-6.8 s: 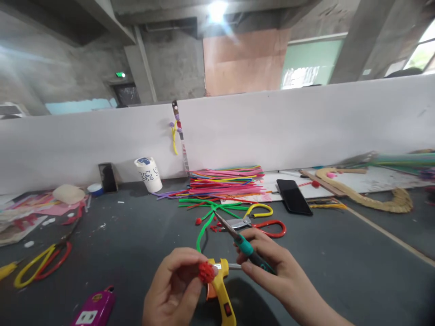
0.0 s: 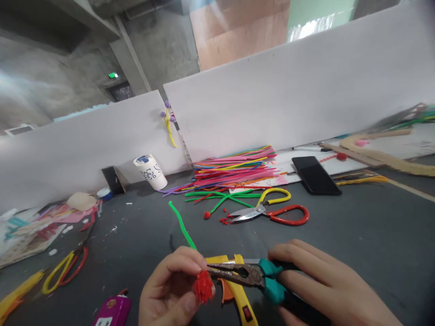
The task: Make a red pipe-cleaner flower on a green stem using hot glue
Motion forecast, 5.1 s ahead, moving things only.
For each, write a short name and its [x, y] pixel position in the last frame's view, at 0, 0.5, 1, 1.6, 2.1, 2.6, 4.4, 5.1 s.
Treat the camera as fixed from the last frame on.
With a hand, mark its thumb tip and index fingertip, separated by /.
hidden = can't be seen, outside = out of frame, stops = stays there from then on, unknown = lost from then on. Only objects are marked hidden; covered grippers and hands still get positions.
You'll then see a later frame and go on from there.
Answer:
teal-handled needle-nose pliers: [266, 278] [267, 276] [254, 254] [269, 269] [272, 265] [278, 259] [291, 258] [293, 258]
red pipe-cleaner flower on green stem: hidden [199, 274] [224, 274] [253, 290] [257, 287] [249, 284] [282, 294] [279, 293]
right hand: [283, 289]/[276, 298] [283, 287]/[275, 295] [257, 281]/[257, 285] [268, 302]/[269, 300] [273, 298]/[271, 294] [277, 297]/[269, 293] [303, 313]/[295, 307] [301, 310]/[297, 308]

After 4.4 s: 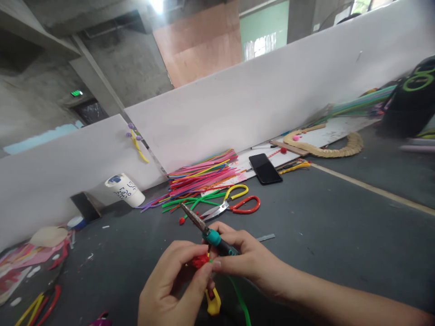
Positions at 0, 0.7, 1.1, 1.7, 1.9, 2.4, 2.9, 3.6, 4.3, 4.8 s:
teal-handled needle-nose pliers: [212, 236] [212, 236] [213, 234] [210, 236] [209, 238] [210, 237] [197, 195] [188, 192] [187, 212] [190, 166]
red pipe-cleaner flower on green stem: [203, 262] [202, 262] [206, 259] [208, 261] [207, 262] [205, 259] [181, 225] [165, 188] [123, 197] [151, 193]
left hand: [206, 262]/[211, 257] [206, 257]/[212, 257] [214, 262]/[212, 250] [213, 263]/[215, 254] [215, 265]/[214, 254] [210, 260]/[205, 251] [186, 230]/[182, 220] [170, 189]/[175, 193] [127, 189]/[127, 196] [160, 194]/[162, 207]
right hand: [207, 267]/[215, 268] [205, 265]/[216, 269] [216, 263]/[213, 263] [216, 263]/[215, 267] [216, 265]/[215, 268] [211, 264]/[210, 265] [182, 234]/[180, 221] [178, 208]/[181, 209] [181, 223]/[191, 231] [174, 188]/[173, 188]

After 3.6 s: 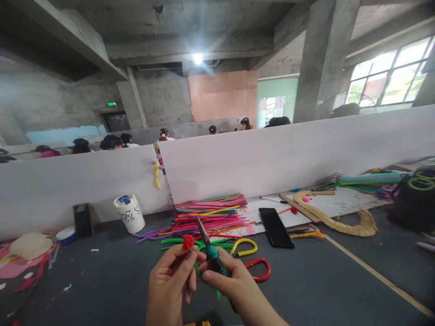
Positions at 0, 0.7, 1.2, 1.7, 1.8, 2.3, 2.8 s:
teal-handled needle-nose pliers: [211, 254] [202, 273] [223, 233] [213, 238] [214, 237] [217, 231] [215, 231]
red pipe-cleaner flower on green stem: [190, 244] [145, 240] [178, 249] [192, 248] [194, 247] [192, 250] [196, 248]
left hand: [199, 251]/[198, 251] [156, 238]/[152, 243] [188, 254]/[186, 269] [194, 259]/[199, 264] [196, 258]/[201, 256] [195, 257]/[194, 272] [194, 257]/[196, 261]
right hand: [201, 274]/[201, 272] [196, 288]/[203, 299] [205, 253]/[204, 253] [203, 252]/[198, 254] [202, 251]/[197, 255] [201, 246]/[201, 249] [203, 245]/[201, 248]

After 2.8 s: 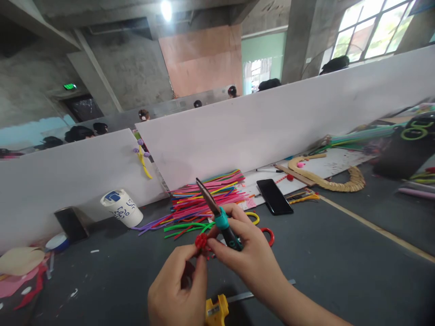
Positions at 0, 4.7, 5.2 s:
teal-handled needle-nose pliers: [222, 220] [232, 254] [232, 253]
red pipe-cleaner flower on green stem: [202, 243] hidden [172, 253]
right hand: [210, 239]/[208, 242] [246, 253]/[240, 267] [246, 252]/[238, 266]

